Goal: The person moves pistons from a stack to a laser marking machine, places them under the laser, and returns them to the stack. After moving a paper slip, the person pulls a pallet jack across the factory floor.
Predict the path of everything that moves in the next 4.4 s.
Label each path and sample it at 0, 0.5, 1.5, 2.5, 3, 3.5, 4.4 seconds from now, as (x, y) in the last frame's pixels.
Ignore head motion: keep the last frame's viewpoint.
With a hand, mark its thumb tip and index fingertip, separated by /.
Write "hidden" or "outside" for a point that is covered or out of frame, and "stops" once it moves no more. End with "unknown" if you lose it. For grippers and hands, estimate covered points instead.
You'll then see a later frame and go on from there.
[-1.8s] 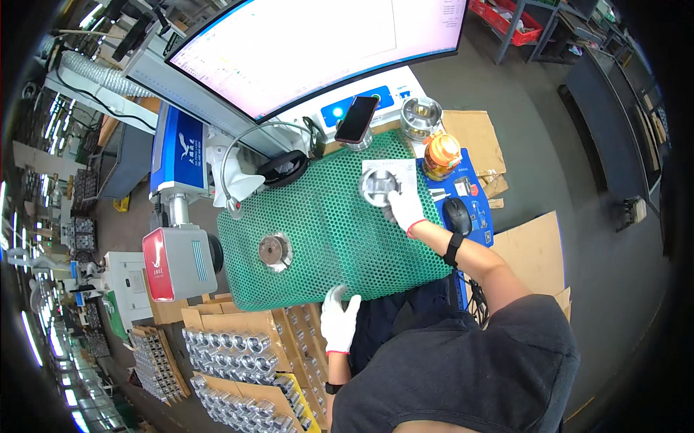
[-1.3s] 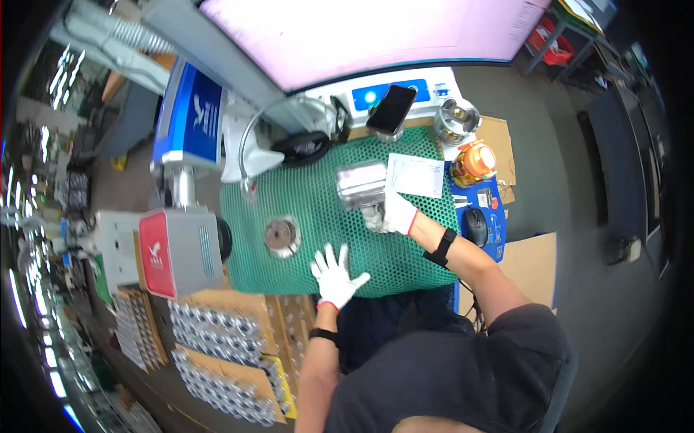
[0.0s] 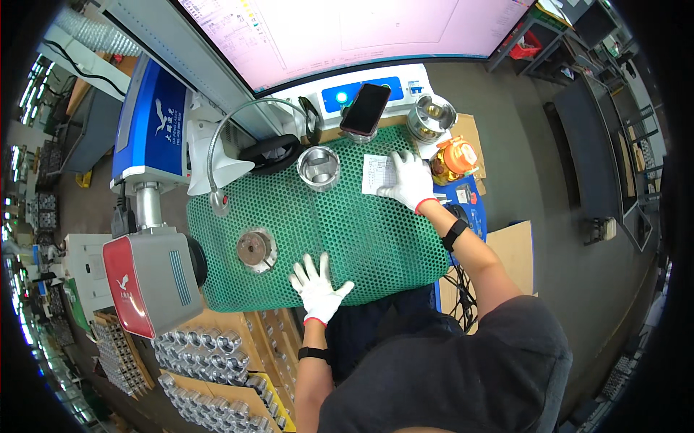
white paper slip: (382, 174) (379, 176) (382, 174) (387, 184) (382, 187) (346, 242) outside
right hand: (384, 188)/(395, 154) (384, 184)/(391, 164) (377, 193)/(394, 154) (402, 175)/(405, 172) (389, 189)/(397, 172) (360, 234)/(360, 215) outside/(300, 429)

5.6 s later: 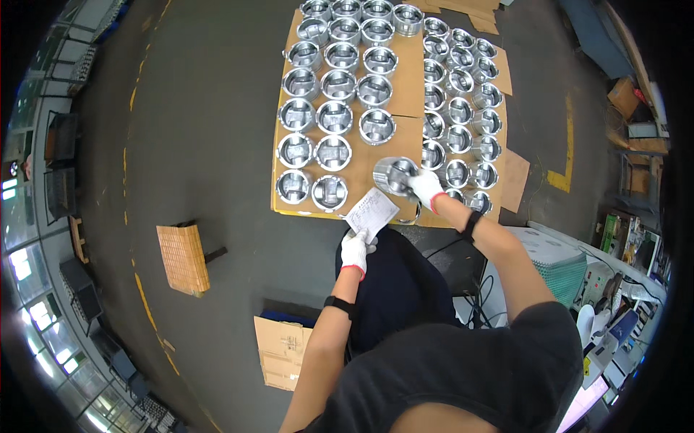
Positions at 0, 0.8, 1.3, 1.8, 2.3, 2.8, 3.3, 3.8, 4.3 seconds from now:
white paper slip: (371, 213) (361, 197) (361, 197) (361, 197) hidden hidden hidden hidden hidden
shiny aluminium piston: (395, 176) (374, 174) (366, 181) (366, 181) hidden hidden hidden hidden hidden
left hand: (365, 227)/(365, 224) (284, 315)/(291, 313) (247, 297)/(254, 298) (158, 199)/(161, 200) (155, 178)/(159, 179) (129, 36)/(135, 37) (138, 66)/(143, 68) outside outside
right hand: (403, 179)/(402, 176) (380, 177)/(393, 183) (256, 230)/(269, 231) (180, 157)/(190, 160) (147, 60)/(157, 62) (237, 45)/(237, 52) outside outside outside

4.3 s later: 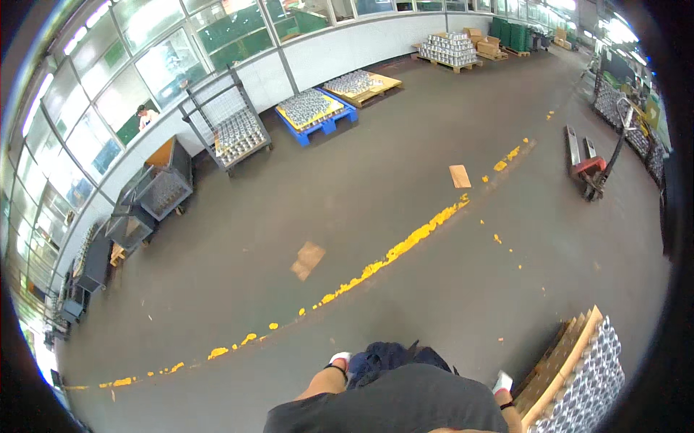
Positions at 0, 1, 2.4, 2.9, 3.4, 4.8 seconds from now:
red pallet jack: (590, 168) (590, 168) (620, 148) hidden hidden hidden
left hand: (356, 352)/(353, 356) (515, 174)/(514, 177) (627, 111)/(626, 110) unknown
right hand: (501, 370)/(499, 370) (552, 331)/(555, 331) (611, 221)/(607, 225) (567, 182)/(563, 187) (567, 173)/(562, 177) (489, 195)/(483, 200)

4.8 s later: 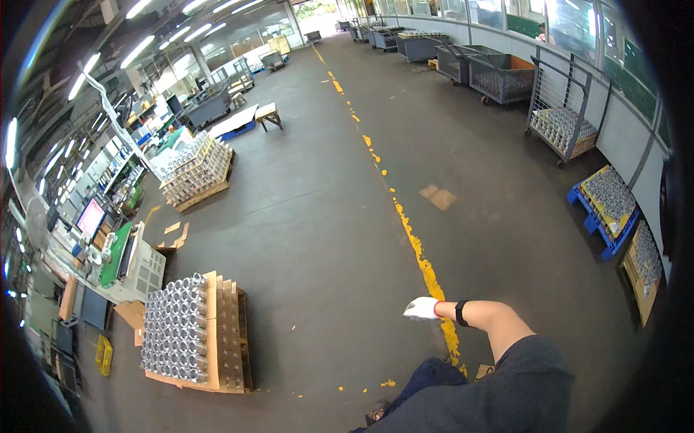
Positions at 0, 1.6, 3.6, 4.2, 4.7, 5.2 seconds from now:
red pallet jack: hidden hidden (356, 73) (347, 64) (345, 52) (333, 48)
left hand: (285, 416)/(287, 418) (394, 171)/(393, 179) (371, 98)/(372, 101) (351, 83)/(354, 87) (349, 74)/(354, 78) (336, 65)/(340, 67)
right hand: (407, 315)/(411, 315) (504, 190)/(506, 195) (395, 79)/(397, 82) (395, 79)/(398, 82) (337, 66)/(336, 68) (324, 62)/(321, 65)

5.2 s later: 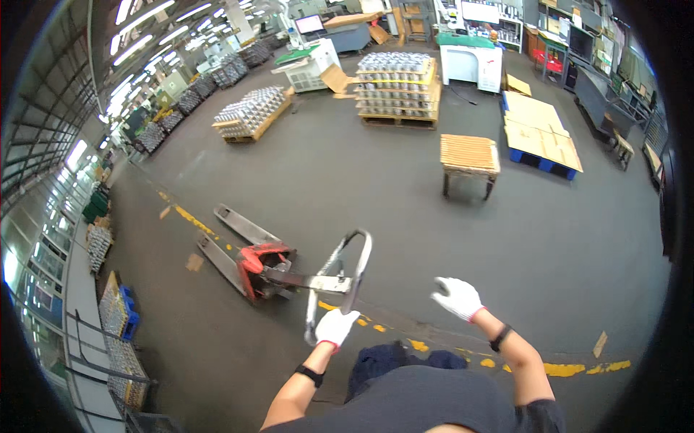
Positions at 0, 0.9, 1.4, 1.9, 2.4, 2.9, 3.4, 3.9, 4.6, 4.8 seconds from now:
red pallet jack: (265, 267) (433, 360) (483, 423) (533, 423) (539, 407) (537, 427) outside outside outside outside
left hand: (357, 313)/(343, 319) outside unknown
right hand: (435, 296)/(439, 281) (462, 429)/(465, 419) outside unknown

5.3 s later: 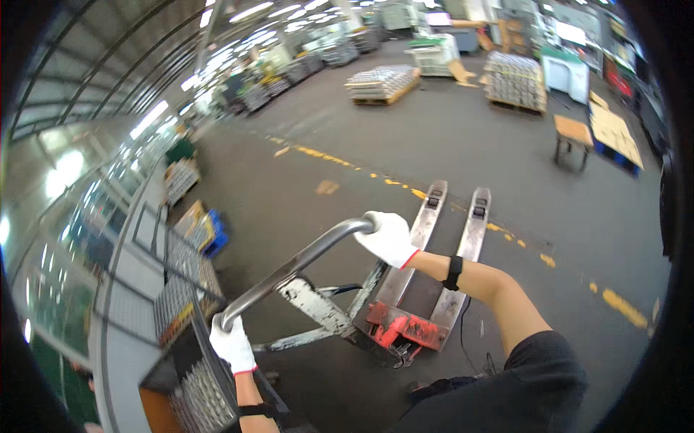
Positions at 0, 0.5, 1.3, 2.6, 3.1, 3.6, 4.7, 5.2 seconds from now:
red pallet jack: (404, 327) (361, 315) (363, 210) (466, 124) (497, 104) (506, 88) (516, 73) (512, 75)
left hand: (234, 314)/(229, 317) (246, 265)/(242, 261) (322, 153)/(321, 153) (464, 86)/(462, 85) (488, 70)/(486, 70) (501, 65)/(498, 65) (497, 49)/(494, 51) (498, 55)/(495, 57)
right hand: (356, 231)/(364, 228) (339, 253)/(350, 253) (384, 181)/(391, 184) (534, 113)/(536, 118) (549, 92)/(551, 95) (560, 82)/(562, 83) (541, 58)/(543, 61) (545, 62)/(547, 64)

